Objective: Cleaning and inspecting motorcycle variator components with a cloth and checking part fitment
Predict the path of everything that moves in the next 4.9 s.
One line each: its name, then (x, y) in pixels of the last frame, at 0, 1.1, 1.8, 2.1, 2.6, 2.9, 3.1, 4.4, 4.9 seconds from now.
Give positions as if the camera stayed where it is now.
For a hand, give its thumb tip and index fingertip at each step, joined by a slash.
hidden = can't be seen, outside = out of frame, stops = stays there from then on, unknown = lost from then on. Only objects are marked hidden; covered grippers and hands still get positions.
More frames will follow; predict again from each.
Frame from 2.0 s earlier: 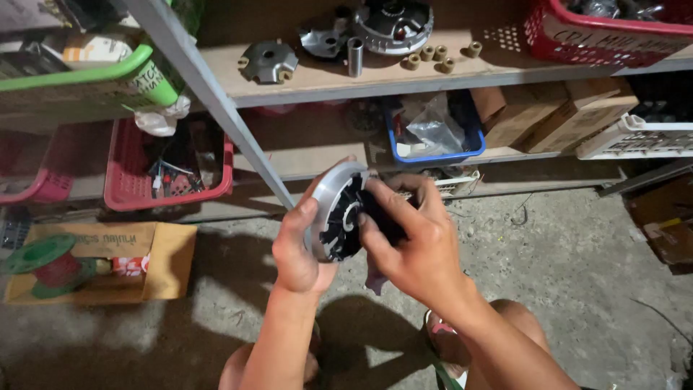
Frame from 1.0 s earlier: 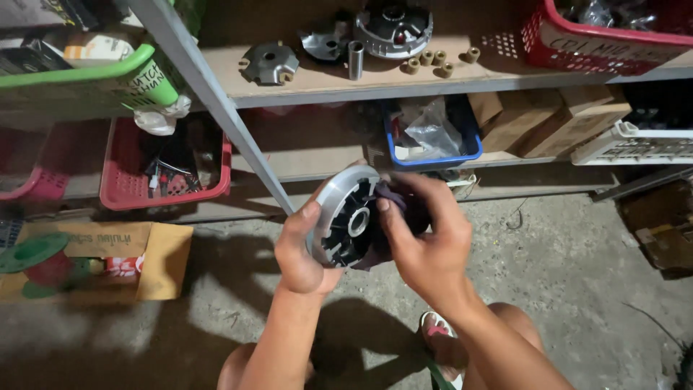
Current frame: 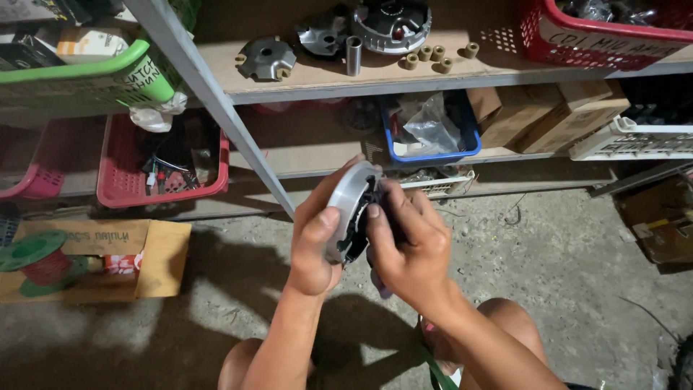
silver variator pulley with black ramps: (352, 212) (328, 203) (345, 208) (336, 196) (332, 190) (335, 161) (323, 130) (310, 90) (297, 79)
dark purple cloth: (382, 233) (403, 237) (383, 260) (397, 249) (381, 253) (364, 240) (347, 228) (343, 189) (337, 182)
left hand: (332, 217)/(359, 161) (268, 196)/(306, 160) (308, 201)/(348, 153) (288, 188)/(321, 157) (274, 179)/(296, 171) (283, 144)/(302, 139) (299, 133)/(280, 112) (330, 122)/(271, 94) (316, 112)/(260, 89)
right hand: (371, 207)/(379, 178) (421, 211)/(417, 202) (376, 207)/(373, 192) (406, 194)/(397, 194) (358, 220)/(374, 239) (363, 182)/(368, 208) (347, 149)/(351, 176) (336, 104)/(346, 136) (327, 99)/(336, 128)

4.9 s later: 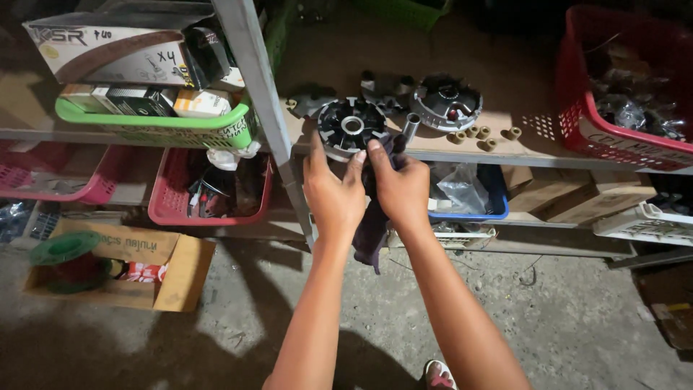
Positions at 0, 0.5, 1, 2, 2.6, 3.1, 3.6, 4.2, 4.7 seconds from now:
dark purple cloth: (372, 222) (447, 225) (463, 203) (420, 263) (409, 266) (412, 288) (411, 286) (418, 286) (419, 291)
tan roller weight: (487, 144) (491, 139) (475, 158) (415, 217) (406, 215) (409, 221) (413, 229) (411, 234) (412, 238)
left hand: (363, 158)/(318, 132) (371, 158)/(321, 136) (414, 188)/(416, 164) (414, 231)/(408, 215) (404, 227)/(402, 211) (412, 229)/(414, 222) (415, 229)/(421, 226) (415, 237)/(419, 228) (402, 231)/(415, 231)
right hand: (375, 149)/(376, 172) (479, 147)/(487, 148) (462, 158)/(463, 175) (468, 216)/(437, 238) (425, 224)/(412, 241) (413, 232)/(408, 240) (421, 233)/(416, 245) (416, 236)/(417, 254) (407, 245)/(411, 255)

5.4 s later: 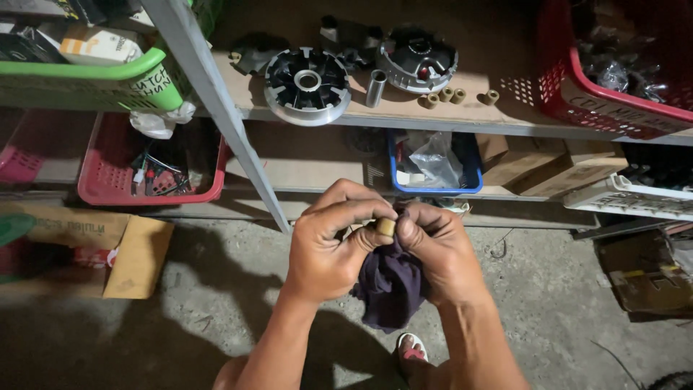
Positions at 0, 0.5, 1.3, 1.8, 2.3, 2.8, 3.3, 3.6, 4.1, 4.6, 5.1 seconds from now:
dark purple cloth: (390, 280) (397, 273) (396, 275) (397, 273) (392, 256) (396, 260) (401, 251) (402, 249) (396, 261) (389, 251) (395, 259)
tan roller weight: (386, 227) (385, 228) (385, 230) (378, 214) (372, 199) (389, 208) (381, 208) (382, 210) (379, 214) (369, 206) (373, 218)
left hand: (398, 228)/(396, 217) (376, 213)/(392, 217) (391, 224)/(394, 220) (385, 220)/(394, 219) (384, 211)/(377, 191) (392, 220)/(395, 194) (387, 220)/(383, 197) (391, 220)/(387, 197) (392, 225)/(388, 198) (381, 221)/(373, 195) (387, 233)/(379, 206)
right hand: (398, 218)/(395, 232) (384, 222)/(387, 233) (398, 217)/(398, 239) (384, 226)/(390, 240) (404, 208)/(394, 204) (406, 203)/(399, 192) (408, 207)/(405, 199) (392, 217)/(397, 211) (390, 219)/(396, 212) (370, 230)/(385, 205) (381, 227)/(388, 209)

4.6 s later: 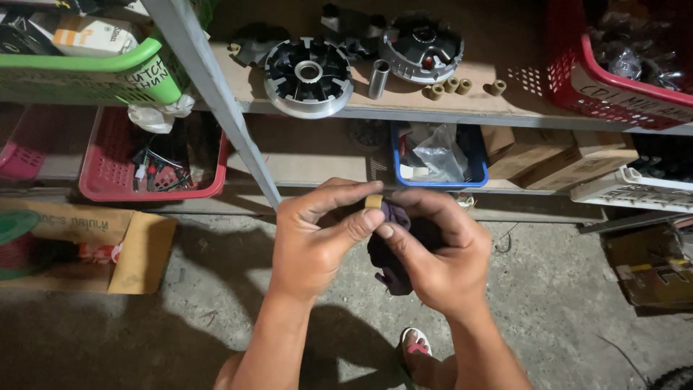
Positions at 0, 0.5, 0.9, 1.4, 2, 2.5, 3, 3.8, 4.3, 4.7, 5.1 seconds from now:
dark purple cloth: (394, 249) (400, 258) (394, 275) (391, 250) (392, 247) (402, 287) (390, 244) (409, 243) (384, 249) (387, 263) (393, 262)
tan roller weight: (374, 203) (378, 214) (380, 213) (376, 207) (376, 207) (389, 223) (380, 206) (364, 197) (372, 204) (377, 210) (383, 215)
left hand: (386, 218)/(378, 191) (393, 231)/(384, 202) (394, 227)/(384, 200) (390, 224)/(376, 197) (383, 228)/(365, 203) (393, 241)/(376, 220) (385, 225)/(370, 204) (368, 214)/(357, 186) (388, 219)/(370, 162) (371, 207)/(388, 186) (386, 214)/(390, 192)
right hand: (374, 227)/(391, 201) (386, 224)/(393, 205) (390, 227)/(395, 214) (394, 214)/(388, 212) (381, 225)/(395, 208) (400, 227)/(393, 222) (391, 222)/(400, 212) (430, 206)/(422, 176) (409, 204)/(397, 184) (376, 215)/(376, 198) (392, 198)/(391, 221)

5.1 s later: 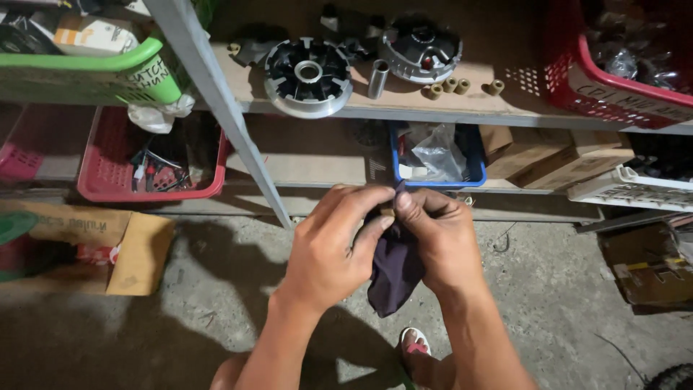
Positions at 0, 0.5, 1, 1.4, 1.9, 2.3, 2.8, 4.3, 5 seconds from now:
silver variator pulley with black ramps: (307, 77) (307, 77) (307, 77) (307, 77) (307, 77) (307, 77) (308, 80) (368, 163) (366, 165)
dark purple cloth: (395, 260) (398, 250) (394, 236) (392, 244) (393, 257) (390, 268) (388, 255) (391, 236) (384, 266)
tan roller weight: (387, 213) hidden hidden hidden (376, 196) (399, 194) (397, 190) (378, 201) (374, 205)
left hand: (389, 212)/(393, 191) (386, 200)/(378, 185) (389, 215)/(394, 224) (396, 212)/(395, 214) (380, 211)/(372, 187) (396, 204)/(398, 187) (310, 90)/(311, 112) (345, 206)/(328, 152) (311, 196)/(340, 150)
right hand: (394, 197)/(394, 220) (406, 203)/(394, 184) (400, 212)/(400, 193) (419, 206)/(398, 193) (410, 214)/(408, 212) (402, 193)/(390, 206) (397, 201)/(398, 194) (375, 215)/(387, 198) (369, 222)/(378, 211)

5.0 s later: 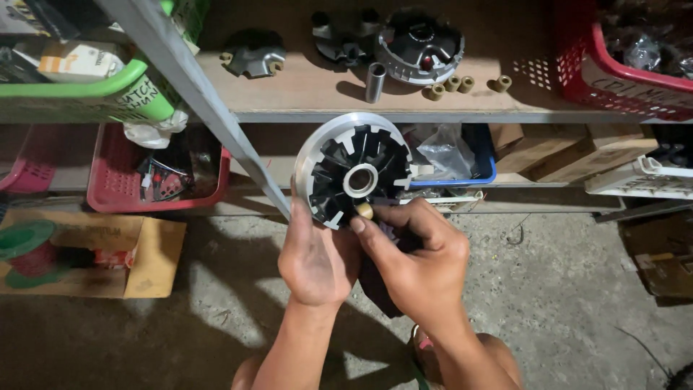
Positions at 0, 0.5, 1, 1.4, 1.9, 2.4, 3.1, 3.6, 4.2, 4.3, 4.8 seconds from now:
silver variator pulley with black ramps: (354, 171) (364, 174) (325, 159) (329, 157) (335, 158) (333, 163) (333, 183) (351, 206) (314, 192) (313, 193) (317, 186)
dark purple cloth: (379, 271) (382, 272) (378, 261) (429, 206) (442, 184) (439, 180) (393, 212) (363, 278) (346, 248) (346, 250) (382, 211)
tan roller weight: (365, 211) (357, 219) (378, 196) (448, 118) (461, 95) (459, 96) (453, 90) stops
steel sleeve bushing: (375, 83) (375, 83) (375, 83) (375, 83) (375, 83) (375, 83) (375, 83) (375, 83) (384, 76) (383, 81) (324, 192)
left hand: (301, 205)/(329, 156) (324, 215)/(328, 157) (296, 188)/(306, 155) (310, 175)/(300, 140) (320, 192)/(310, 142) (315, 195)/(312, 147) (295, 175)/(309, 158) (311, 182)/(331, 176) (285, 176)/(301, 166) (284, 177)/(302, 168) (293, 180)/(310, 169)
right hand: (362, 228)/(372, 215) (352, 232)/(366, 230) (381, 212)/(384, 194) (448, 127)/(456, 117) (461, 104)/(475, 86) (459, 104)/(471, 89) (413, 154)/(400, 147) (344, 173)/(346, 150) (372, 83)/(392, 50) (369, 85)/(391, 60) (324, 200)/(333, 176)

